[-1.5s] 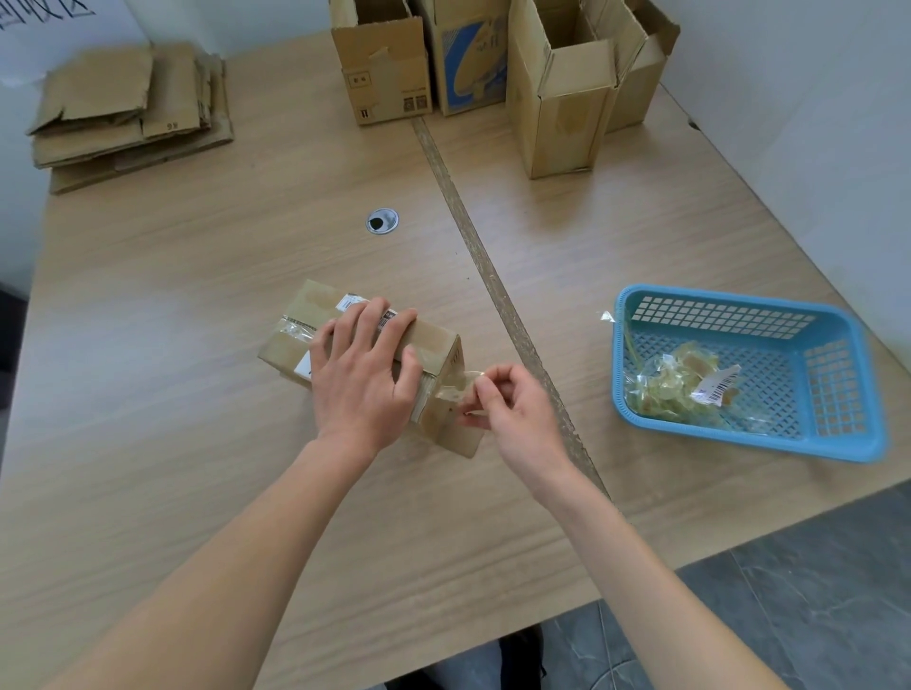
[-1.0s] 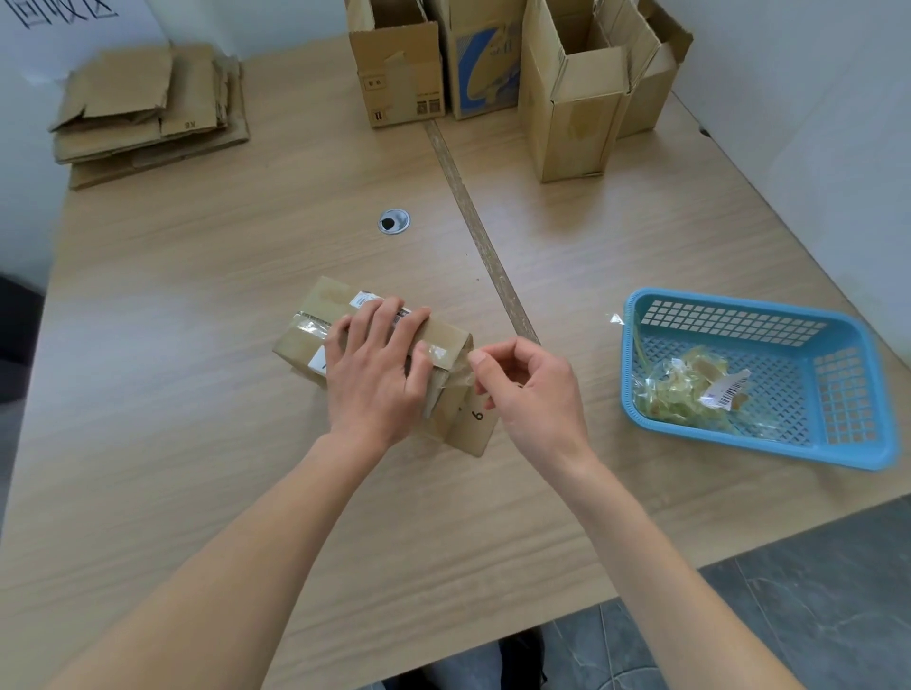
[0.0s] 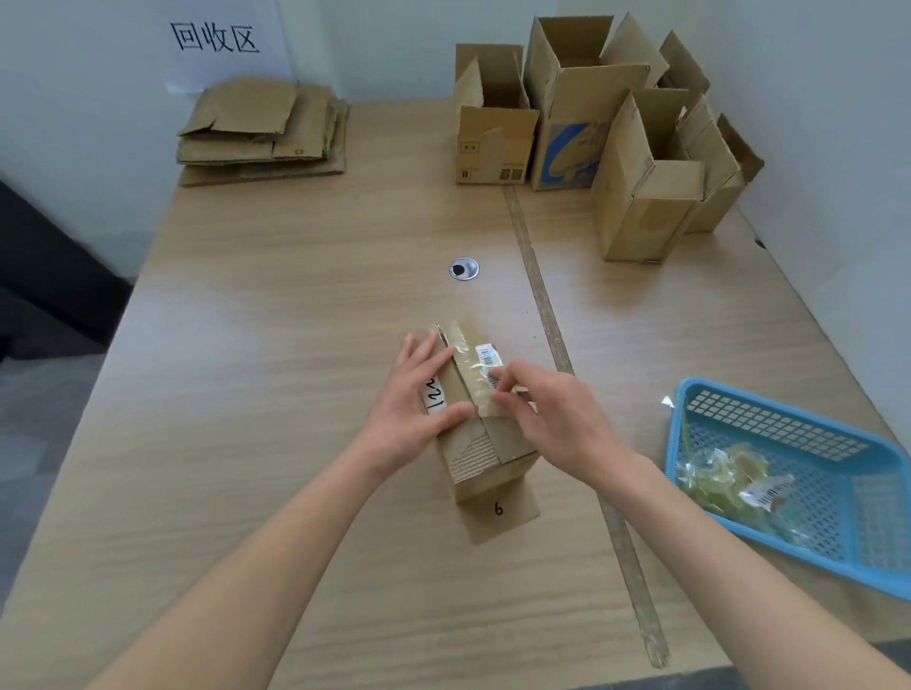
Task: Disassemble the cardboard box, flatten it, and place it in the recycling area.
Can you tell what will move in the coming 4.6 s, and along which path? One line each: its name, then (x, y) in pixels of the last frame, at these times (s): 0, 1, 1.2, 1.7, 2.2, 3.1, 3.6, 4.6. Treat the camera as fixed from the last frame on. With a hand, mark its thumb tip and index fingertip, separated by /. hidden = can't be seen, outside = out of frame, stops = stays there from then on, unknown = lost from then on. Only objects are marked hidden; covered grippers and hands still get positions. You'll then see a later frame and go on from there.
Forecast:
small brown POP MART cardboard box: (474, 420) (480, 410) (476, 405) (504, 405) (501, 410) (520, 410) stops
strip of clear packing tape: (475, 377) (478, 351) (491, 341) (579, 345) (557, 366) stops
left hand: (470, 407)/(452, 347) (513, 435)/(453, 330) (505, 430)/(463, 322) (490, 428)/(486, 379) (504, 428)/(472, 342) (539, 446)/(485, 362) (536, 454)/(484, 356) (531, 461)/(489, 360)
right hand: (497, 392)/(500, 390) (498, 347)/(522, 356) (497, 338)/(525, 348) (593, 303)/(596, 325) (546, 404)/(585, 404) (548, 391)/(558, 393) (544, 433)/(557, 413) (532, 422)/(563, 400)

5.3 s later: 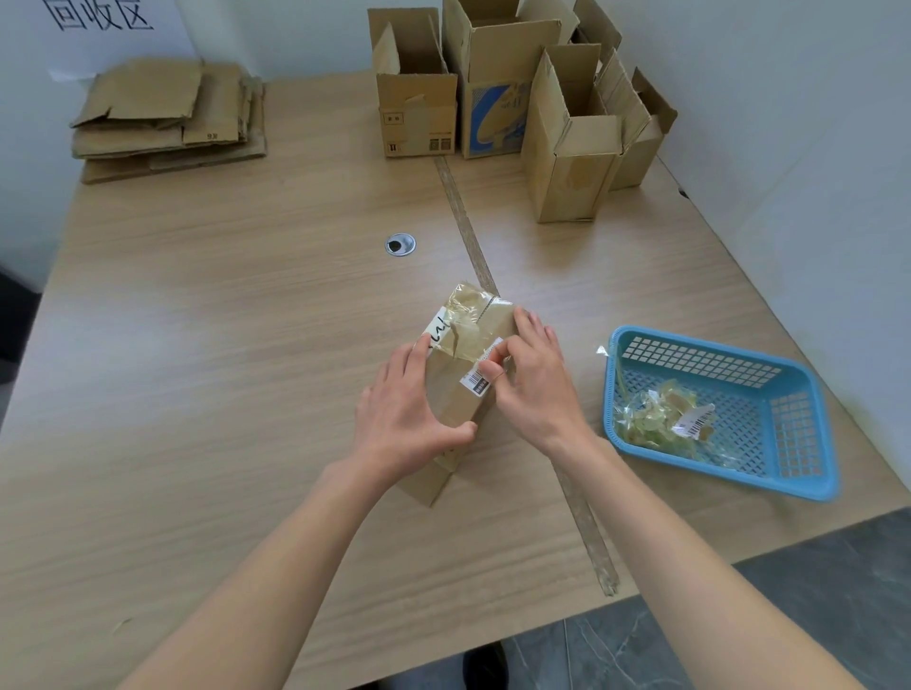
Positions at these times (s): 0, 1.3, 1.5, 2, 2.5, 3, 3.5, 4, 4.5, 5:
small brown POP MART cardboard box: (455, 377) (469, 382) (471, 384) (471, 379) (470, 379) (470, 379) (470, 375) (471, 376) (470, 375) (477, 381)
left hand: (473, 423)/(425, 329) (481, 429)/(435, 334) (484, 431)/(437, 335) (481, 427)/(433, 331) (484, 433)/(437, 334) (482, 432)/(435, 336) (484, 430)/(437, 333) (484, 430)/(436, 333) (484, 428)/(435, 333) (481, 440)/(444, 335)
right hand: (484, 363)/(492, 366) (509, 402)/(507, 400) (509, 416)/(506, 404) (503, 398)/(502, 397) (507, 402)/(505, 401) (503, 394)/(507, 402) (504, 395)/(514, 400) (546, 385)/(554, 367) (504, 400)/(506, 395) (546, 362)/(544, 372)

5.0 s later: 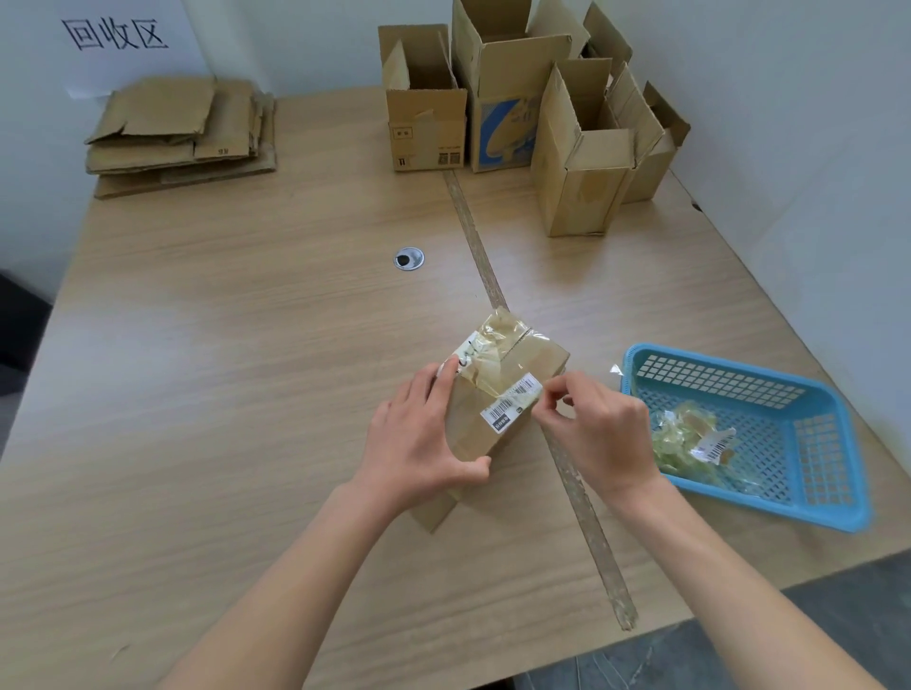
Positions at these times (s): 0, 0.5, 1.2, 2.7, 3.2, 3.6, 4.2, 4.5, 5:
small brown POP MART cardboard box: (487, 403) (483, 412) (484, 420) (510, 419) (501, 421) (503, 420) (504, 403) stops
strip of clear packing tape: (492, 343) (492, 343) (485, 378) (541, 335) (508, 357) (516, 340) (575, 352) (603, 346) (568, 349)
left hand: (491, 464)/(453, 354) (487, 471)/(461, 355) (486, 478)/(455, 361) (498, 481)/(479, 360) (499, 478)/(476, 358) (502, 481)/(478, 359) (506, 469)/(473, 355) (504, 470)/(474, 357) (530, 451)/(481, 345)
right hand: (558, 383)/(556, 393) (541, 429)/(545, 415) (482, 423)/(469, 390) (579, 273)/(569, 238) (489, 361)/(498, 358) (523, 318)/(524, 325) (583, 414)/(570, 381) (715, 295)/(706, 284) (565, 358)/(570, 355)

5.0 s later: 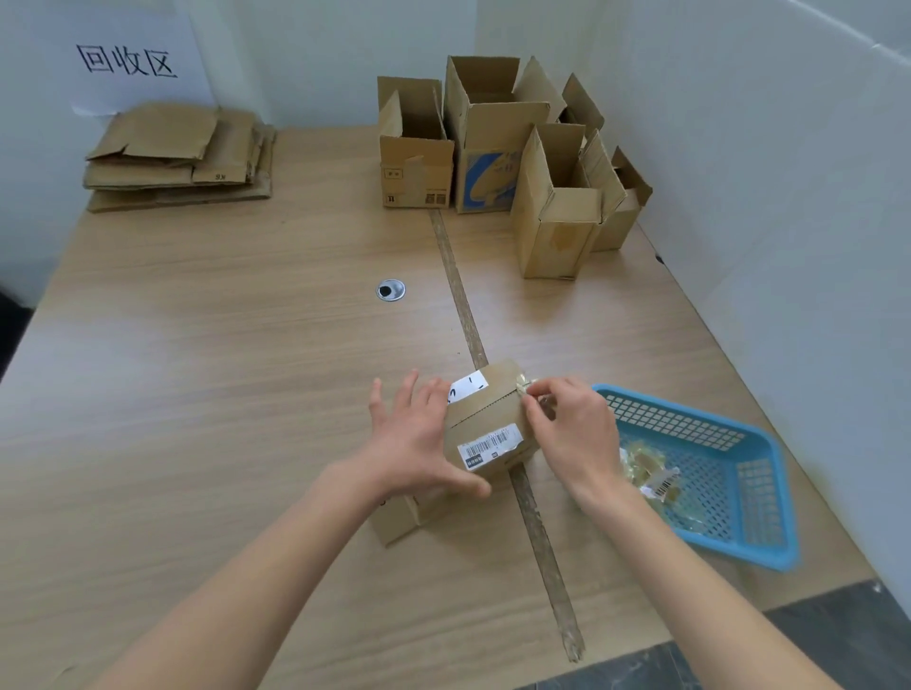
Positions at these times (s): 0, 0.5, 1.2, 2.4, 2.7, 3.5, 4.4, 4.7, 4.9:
small brown POP MART cardboard box: (465, 437) (465, 445) (471, 445) (456, 478) (448, 470) (439, 401) (421, 460) (374, 479) (366, 479)
strip of clear packing tape: (528, 387) (634, 376) (617, 466) hidden hidden hidden hidden hidden hidden
left hand: (488, 481)/(450, 378) (516, 456)/(478, 375) (520, 457)/(483, 374) (422, 440)/(424, 409) (413, 417)/(388, 416) (356, 381)/(384, 355) (414, 526)/(408, 485) (371, 501)/(371, 458) (373, 498)/(369, 460)
right hand: (525, 396)/(531, 393) (652, 377)/(653, 374) (611, 479)/(619, 469) (521, 443)/(547, 493) (491, 457)/(542, 430) (541, 360)/(526, 298) (507, 463)/(519, 455) (453, 504)/(484, 472) (386, 470)/(403, 405)

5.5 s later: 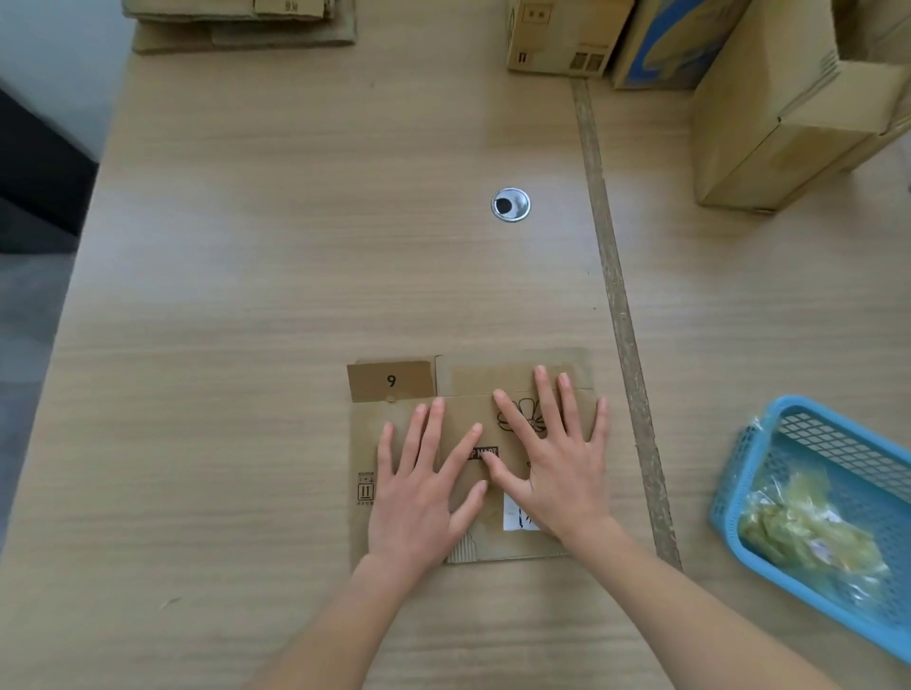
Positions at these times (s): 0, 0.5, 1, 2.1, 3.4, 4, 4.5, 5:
small brown POP MART cardboard box: (474, 458) (474, 451) (477, 444) (59, 191) outside outside outside outside
left hand: (476, 481)/(468, 424) (465, 448)/(440, 393) (412, 510)/(342, 454) unknown
right hand: (489, 453)/(505, 391) (490, 453)/(505, 390) (547, 503)/(602, 438) outside unknown

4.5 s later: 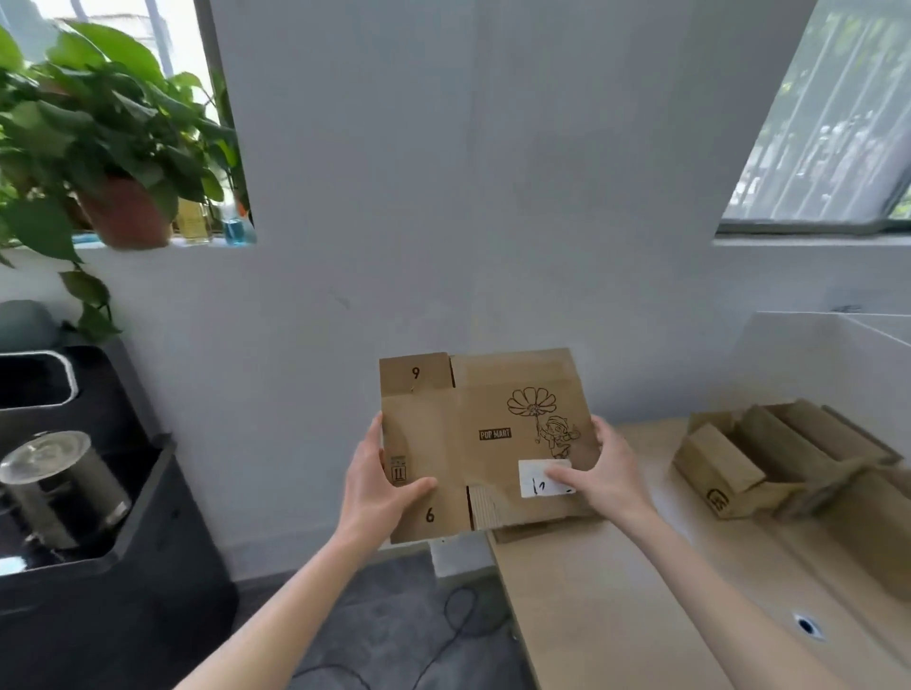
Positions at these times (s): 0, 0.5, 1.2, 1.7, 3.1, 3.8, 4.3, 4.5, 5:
small brown POP MART cardboard box: (488, 442) (534, 451) (528, 482) (529, 482) (517, 460) stops
left hand: (438, 479)/(380, 410) (504, 458)/(479, 417) (515, 484)/(481, 457) (517, 481)/(483, 456) (785, 527)/(742, 432) outside outside outside outside
right hand: (544, 473)/(582, 421) (572, 464)/(598, 445) (567, 478)/(589, 457) (568, 477)/(590, 456) (900, 544)/outside unknown

